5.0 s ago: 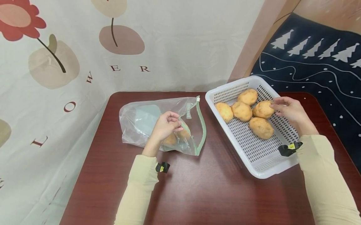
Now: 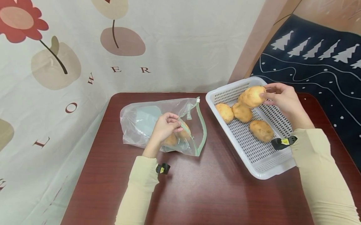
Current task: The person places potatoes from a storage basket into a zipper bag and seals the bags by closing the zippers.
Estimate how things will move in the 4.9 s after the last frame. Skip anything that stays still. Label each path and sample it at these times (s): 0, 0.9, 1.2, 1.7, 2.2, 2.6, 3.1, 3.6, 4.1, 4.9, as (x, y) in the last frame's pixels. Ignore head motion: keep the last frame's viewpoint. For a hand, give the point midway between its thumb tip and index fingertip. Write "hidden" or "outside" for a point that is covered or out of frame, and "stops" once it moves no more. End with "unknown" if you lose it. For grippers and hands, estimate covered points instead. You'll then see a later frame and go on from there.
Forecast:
rounded yellow potato: (253, 97) (228, 100) (220, 103) (208, 111) (201, 117) (197, 120) (194, 119) (194, 118) (193, 117) (184, 116)
right hand: (258, 90) (231, 94) (223, 97) (211, 105) (203, 111) (198, 114) (195, 113) (195, 113) (194, 113) (188, 116)

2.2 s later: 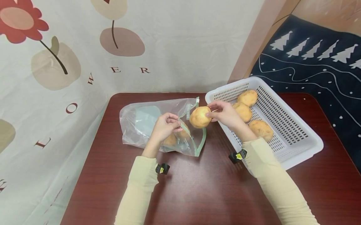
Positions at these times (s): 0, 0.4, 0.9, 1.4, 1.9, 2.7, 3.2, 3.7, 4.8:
rounded yellow potato: (201, 117) (196, 120) (194, 119) (193, 118) (192, 117) (184, 116) (183, 117) (188, 120) (191, 126)
right hand: (202, 111) (197, 114) (195, 113) (194, 113) (194, 113) (188, 116) (188, 117) (191, 116) (194, 109)

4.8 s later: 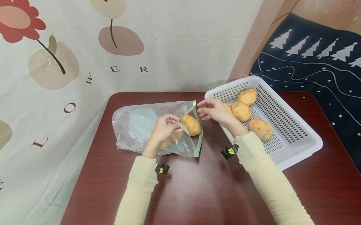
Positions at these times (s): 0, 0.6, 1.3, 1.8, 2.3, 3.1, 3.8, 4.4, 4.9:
right hand: (193, 108) (201, 102) (224, 99) (244, 100) (259, 105) (260, 112) (255, 118) (256, 121) (253, 122)

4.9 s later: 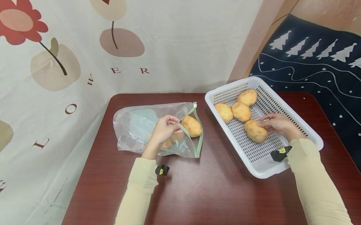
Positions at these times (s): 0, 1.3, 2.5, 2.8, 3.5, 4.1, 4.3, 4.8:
large oval potato: (256, 131) (256, 128) (257, 111) (254, 108) (242, 106) (224, 110) (220, 113) (207, 120)
right hand: (253, 123) (254, 121) (256, 102) (254, 98) (241, 96) (224, 101) (218, 104) (206, 113)

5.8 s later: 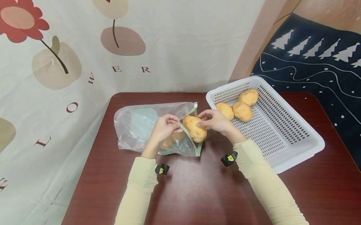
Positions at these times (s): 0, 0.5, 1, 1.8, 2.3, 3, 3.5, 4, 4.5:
large oval potato: (196, 129) (194, 130) (191, 135) (187, 141) stops
right hand: (193, 122) (191, 124) (189, 129) (189, 130) (193, 122) (206, 111) (220, 106) (234, 105) (244, 107)

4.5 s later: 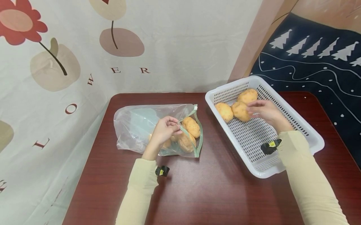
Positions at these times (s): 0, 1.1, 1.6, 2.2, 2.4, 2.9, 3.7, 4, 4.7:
lumpy yellow potato: (241, 111) (241, 111) (242, 112) (242, 113) (242, 113) (242, 113) (244, 107) (242, 104) (230, 102)
right hand: (243, 107) (245, 112) (246, 113) (245, 114) (245, 114) (246, 112) (249, 106) (248, 102) (235, 101)

